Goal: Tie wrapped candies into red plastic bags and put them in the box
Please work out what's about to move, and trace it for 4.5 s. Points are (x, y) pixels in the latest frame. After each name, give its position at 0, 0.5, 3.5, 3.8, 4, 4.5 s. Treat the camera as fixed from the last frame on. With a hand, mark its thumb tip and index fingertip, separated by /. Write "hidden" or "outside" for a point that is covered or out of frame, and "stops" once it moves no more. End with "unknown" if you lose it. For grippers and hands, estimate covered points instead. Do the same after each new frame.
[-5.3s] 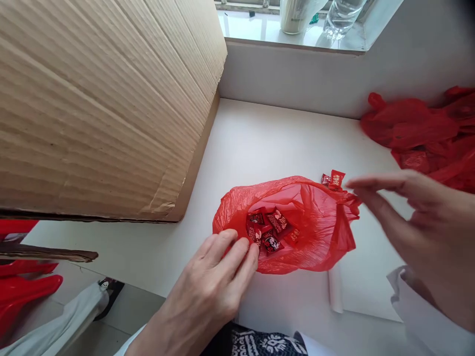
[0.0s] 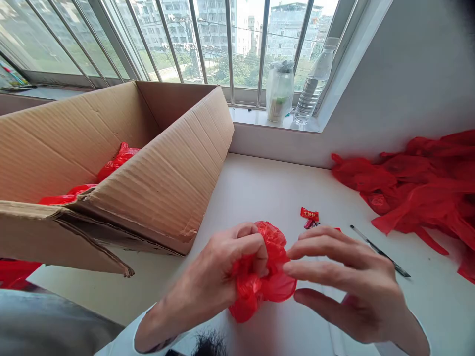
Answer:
red plastic bag of candies: hidden hidden (471, 285) (358, 257) (284, 239) (270, 255)
left hand: (263, 272)/(259, 286) (245, 249)/(249, 261) unknown
right hand: (295, 276)/(281, 267) (263, 236)/(250, 241) (458, 267)/(460, 268) unknown

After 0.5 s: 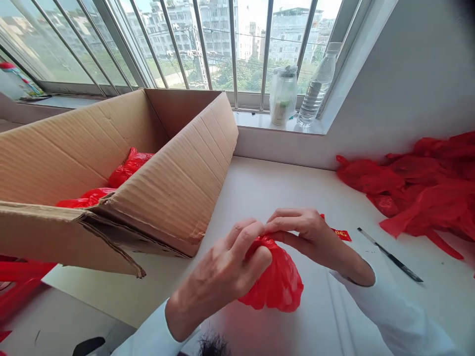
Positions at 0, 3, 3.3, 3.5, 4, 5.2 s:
red plastic bag of candies: hidden outside (368, 261) (291, 241) (278, 258) (283, 255)
right hand: (272, 238)/(259, 244) (474, 272)/outside unknown

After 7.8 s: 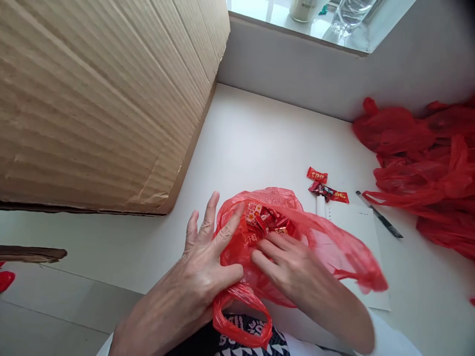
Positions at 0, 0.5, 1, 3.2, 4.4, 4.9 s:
red plastic bag of candies: (278, 242) (287, 242) (289, 241) (280, 238) (266, 239) (287, 262)
red wrapped candy: hidden (341, 184) (300, 161) stops
black wrapped candy: (327, 192) (327, 192) (327, 192) (323, 262) hidden hidden
left hand: (236, 274)/(220, 293) (240, 273)/(232, 286) (250, 272)/(243, 284) (241, 264)/(243, 283) (283, 268)/(307, 232) unknown
right hand: (269, 263)/(264, 271) (335, 184)/(339, 180) (315, 308)/(290, 294) (330, 282)/(322, 254) unknown

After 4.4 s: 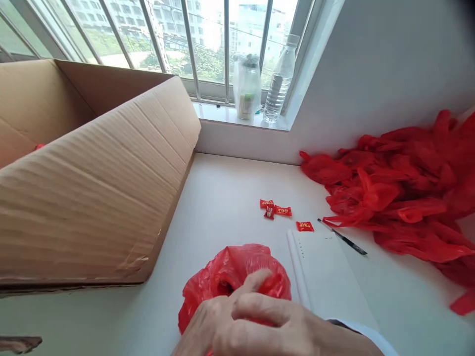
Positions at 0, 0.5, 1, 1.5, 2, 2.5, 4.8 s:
red plastic bag of candies: (234, 282) (231, 289) (228, 300) (211, 307) (228, 304) (215, 328) hidden

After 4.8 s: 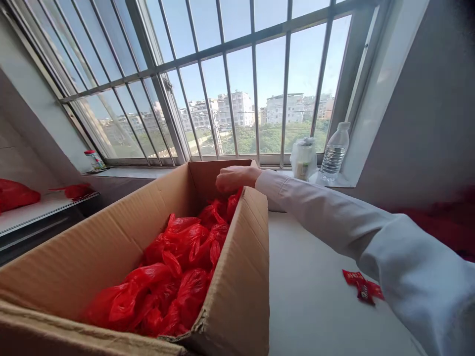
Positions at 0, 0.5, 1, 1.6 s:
right hand: (212, 191)/(213, 186) (464, 245)/(465, 235) outside outside

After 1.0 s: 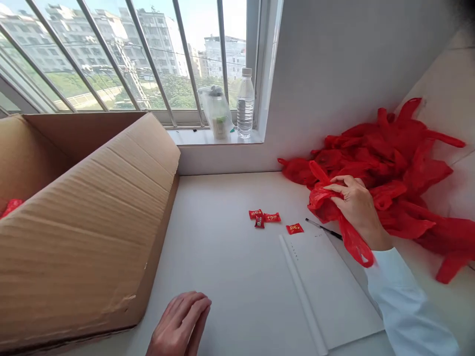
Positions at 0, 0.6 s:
red plastic bag of candies: (331, 204) (234, 296)
left hand: (202, 310)/(211, 305) (213, 296)/(222, 280)
right hand: (331, 192)/(322, 190) (268, 293)/(255, 298)

